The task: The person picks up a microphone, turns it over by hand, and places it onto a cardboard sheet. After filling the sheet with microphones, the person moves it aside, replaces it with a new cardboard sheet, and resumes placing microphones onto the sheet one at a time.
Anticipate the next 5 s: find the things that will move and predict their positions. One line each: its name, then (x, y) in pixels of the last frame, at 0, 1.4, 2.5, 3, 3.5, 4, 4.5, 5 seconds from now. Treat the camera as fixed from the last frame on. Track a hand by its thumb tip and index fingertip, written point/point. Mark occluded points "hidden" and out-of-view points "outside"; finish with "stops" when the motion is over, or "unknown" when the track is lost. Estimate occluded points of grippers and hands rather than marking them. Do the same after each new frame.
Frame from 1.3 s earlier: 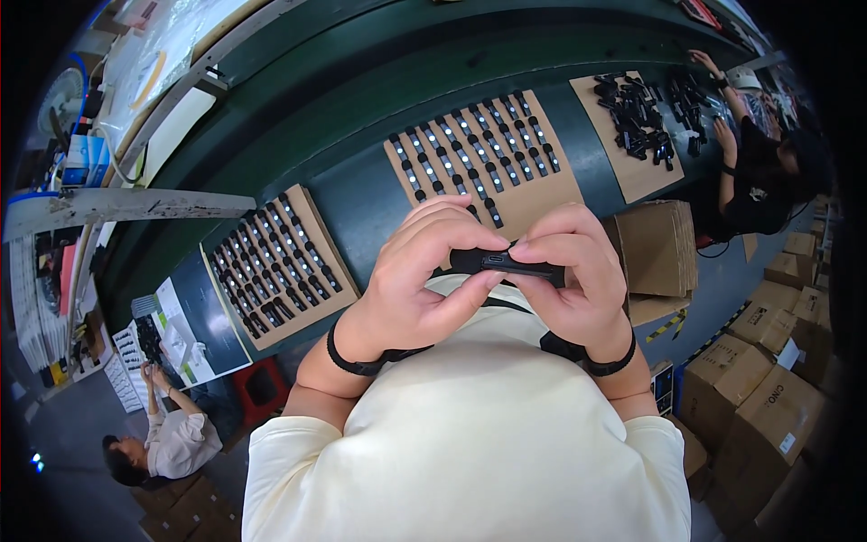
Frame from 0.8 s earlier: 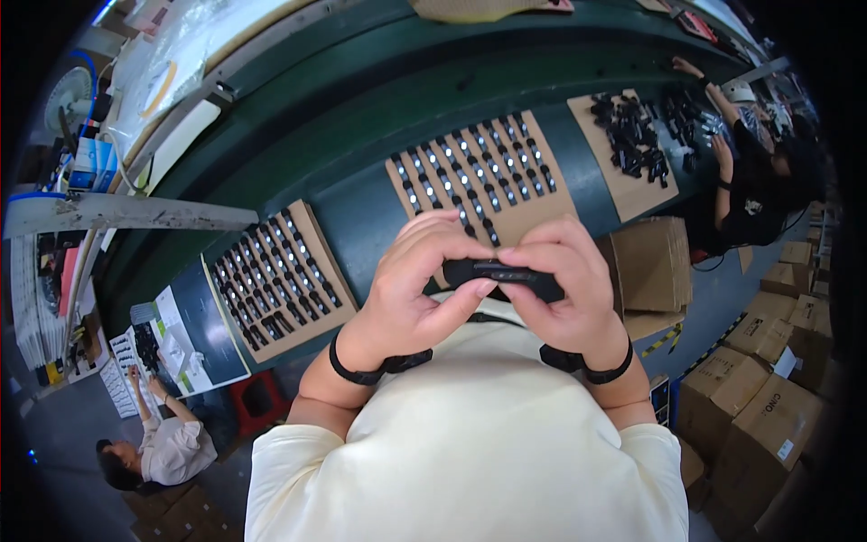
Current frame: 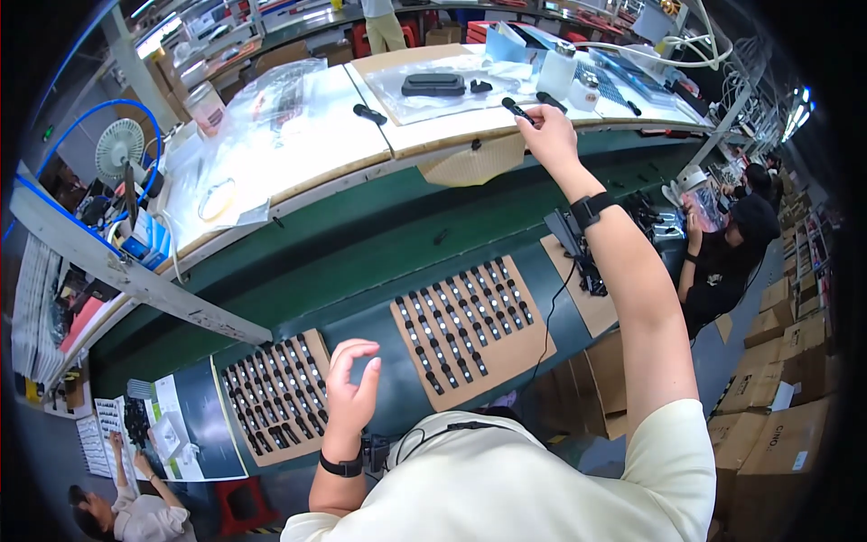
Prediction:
small black microphone: (520, 112) (502, 121) stops
small black microphone: (442, 236) (410, 256) (474, 336) (515, 353) (522, 352) (496, 351) (495, 357) (494, 361)
left hand: (375, 362)/(375, 351) (406, 270)/(400, 268) (459, 397)/(456, 367) (479, 410)/(486, 385) (484, 408)/(473, 378) (451, 371)/(450, 346) (393, 368)/(391, 354) (406, 364)/(405, 352)
right hand: (518, 119)/(528, 115) (608, 416)/(608, 405) (496, 393)/(501, 364) (506, 405)/(514, 377) (508, 400)/(519, 377) (501, 367)/(501, 350) (493, 369)/(501, 363) (500, 363)/(505, 356)

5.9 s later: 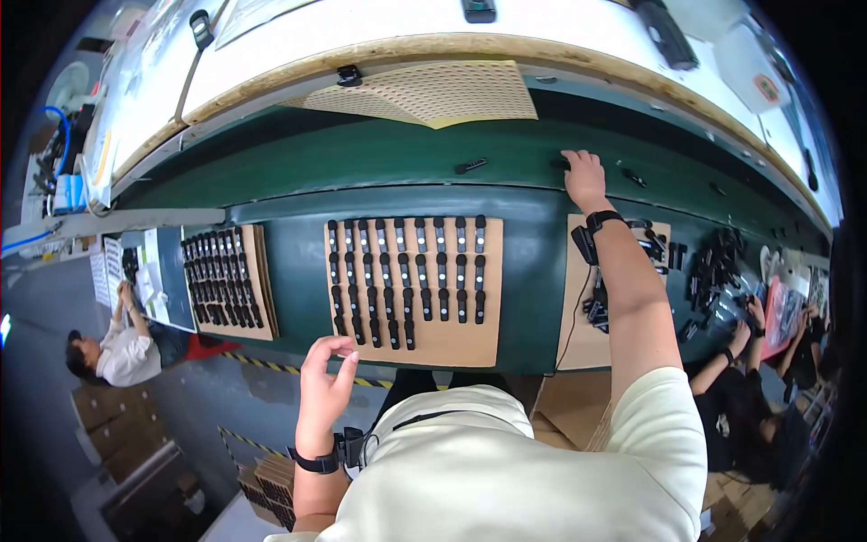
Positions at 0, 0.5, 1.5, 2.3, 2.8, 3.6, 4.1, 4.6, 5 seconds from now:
small black microphone: (564, 164) (540, 256) (474, 424) (379, 453) (189, 501) (303, 441) (364, 401) (375, 403) (378, 403)
small black microphone: (471, 167) (447, 173) (304, 459) (150, 516) (377, 377) (390, 369) stops
left hand: (352, 354)/(349, 341) (369, 377)/(364, 363) (389, 393)/(386, 373) (322, 402)/(320, 386) (349, 338)/(355, 318) (331, 325)/(336, 308) (355, 400)/(361, 376) (333, 419)/(332, 407) (330, 427)/(326, 403)
right hand: (568, 170)/(568, 154) (477, 169)/(472, 158) (418, 403)/(418, 386) (353, 423)/(355, 412) (466, 332)/(478, 324) (477, 318)/(488, 312) (383, 394)/(382, 383) (360, 426)/(351, 419) (356, 424)/(344, 426)

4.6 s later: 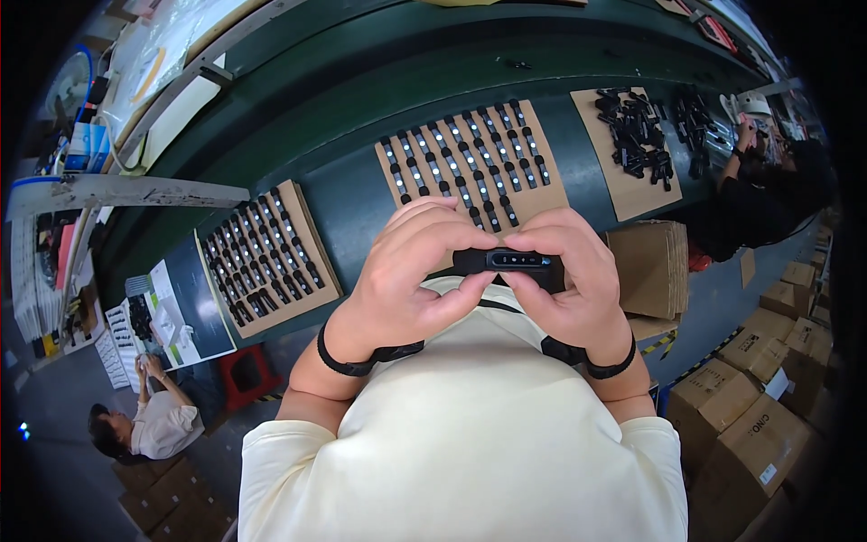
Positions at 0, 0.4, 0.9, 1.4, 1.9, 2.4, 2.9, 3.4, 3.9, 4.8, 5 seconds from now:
small black microphone: (505, 260) (507, 264) (501, 255) (501, 258) (499, 263) (497, 267) (495, 266) (499, 272) (502, 277) (482, 270) (480, 267)
left hand: (483, 274)/(488, 240) (487, 278)/(481, 237) (482, 267)/(471, 234) (485, 274)/(477, 234) (500, 278)/(492, 242) (504, 284)/(492, 236) (482, 274)/(467, 233) (488, 280)/(483, 234) (475, 278)/(488, 248) (483, 274)/(485, 246) (479, 268)/(482, 241)

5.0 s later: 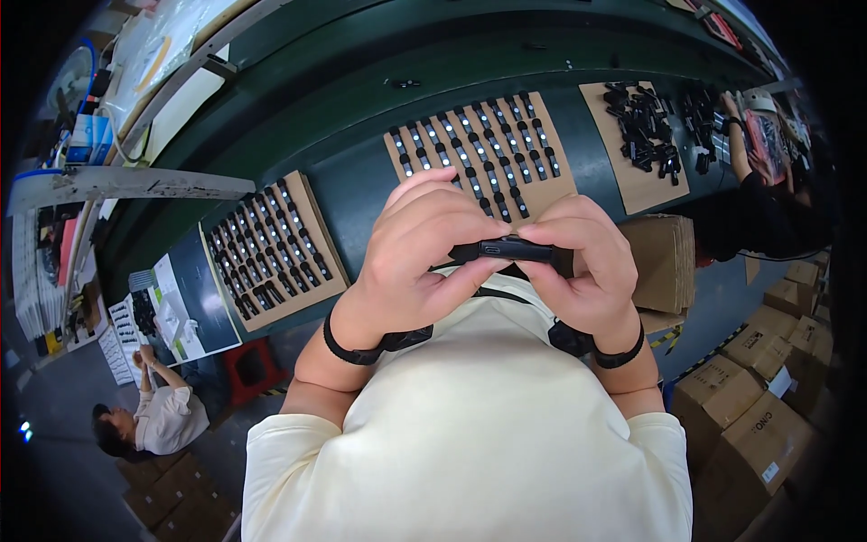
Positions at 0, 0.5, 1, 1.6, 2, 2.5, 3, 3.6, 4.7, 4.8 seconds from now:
small black microphone: (505, 251) (493, 231) (538, 192) (529, 195) stops
small black microphone: (402, 83) (402, 83) (402, 83) (402, 83) (402, 83) (365, 45) (368, 33) (425, 193) (426, 207) (429, 205)
small black microphone: (534, 46) (534, 46) (534, 46) (534, 46) (534, 46) (534, 46) outside (543, 177) (550, 191) (546, 192)
left hand: (492, 257)/(496, 230) (482, 251)/(482, 216) (429, 197)/(426, 178) (359, 204)/(358, 201) (354, 149)/(349, 144) (336, 149)/(333, 134) (316, 151)/(315, 148) (455, 211)/(451, 192) (419, 233)/(422, 203) (420, 232)/(425, 202)
right hand: (515, 262)/(525, 228) (513, 257)/(519, 223) (536, 208)/(543, 201) (528, 204)/(539, 201) (566, 177)/(570, 171) (515, 90)/(510, 78) (479, 84)/(475, 73) (520, 219)/(523, 191) (547, 207)/(554, 201) (544, 207)/(551, 201)

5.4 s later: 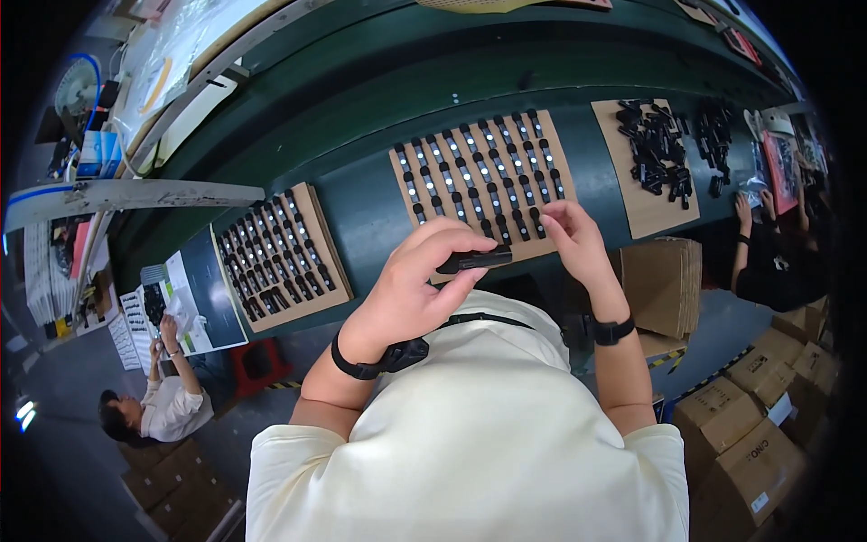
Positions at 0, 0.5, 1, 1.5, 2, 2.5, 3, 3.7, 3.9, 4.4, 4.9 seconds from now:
small black microphone: (474, 259) (524, 306) (493, 343) (470, 356) (490, 275) (571, 219) (561, 209) (568, 211) stops
small black microphone: (524, 80) (524, 80) (524, 80) (524, 80) (524, 80) (524, 80) (524, 80) (440, 95) (428, 102) (486, 103) (599, 161)
left hand: (472, 274)/(487, 248) (485, 296)/(494, 259) (479, 301)/(490, 274) (482, 303)/(478, 270) (476, 269)/(480, 239) (387, 227)/(384, 212) (374, 206)/(371, 196) (414, 130)/(413, 120) (406, 139)/(405, 128) (437, 139)/(434, 129) (509, 188)/(508, 174)
right hand: (544, 221)/(545, 214) (517, 296)/(522, 262) (518, 300)/(521, 274) (517, 293)/(517, 276) (518, 267)/(516, 245) (569, 228)/(578, 222) (559, 223)/(569, 216) (597, 246)/(602, 238) (603, 260)/(607, 252) (567, 203)/(569, 184) (570, 190)/(573, 180)

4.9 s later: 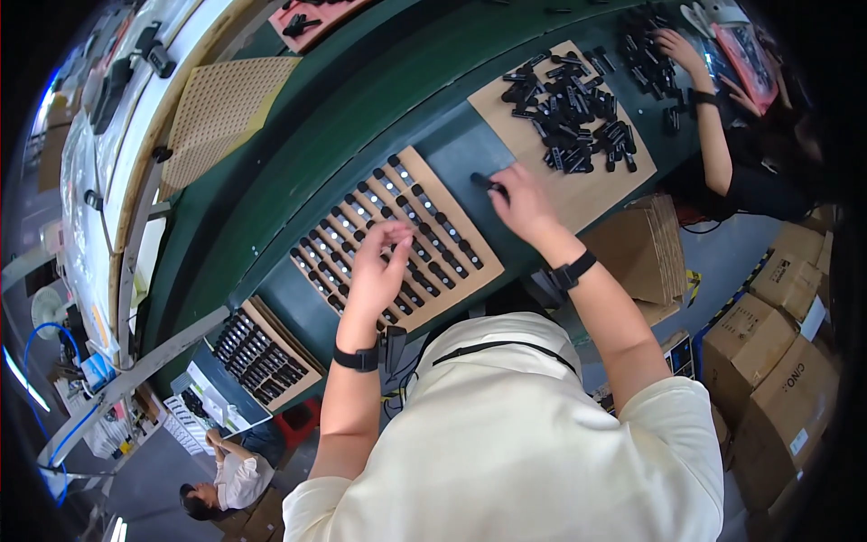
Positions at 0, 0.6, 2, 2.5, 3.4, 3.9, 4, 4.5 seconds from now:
small black microphone: (488, 184) (517, 188) stops
brown cardboard sheet: hidden hidden (599, 239) (594, 244) (690, 257) (463, 232) (431, 245) (389, 255)
left hand: (409, 242)/(405, 227) (386, 275)/(384, 267) (455, 328)/(451, 321) (450, 355)/(446, 347) (444, 341)/(441, 328) (393, 304)/(383, 287) (373, 308)/(361, 297) (341, 317)/(331, 313)
right hand: (489, 200)/(489, 187) (535, 195)/(542, 183) (613, 267)/(617, 257) (608, 271)/(608, 265) (745, 363)/(752, 339) (580, 234)/(576, 210) (537, 225)/(535, 209) (479, 232)/(474, 213)

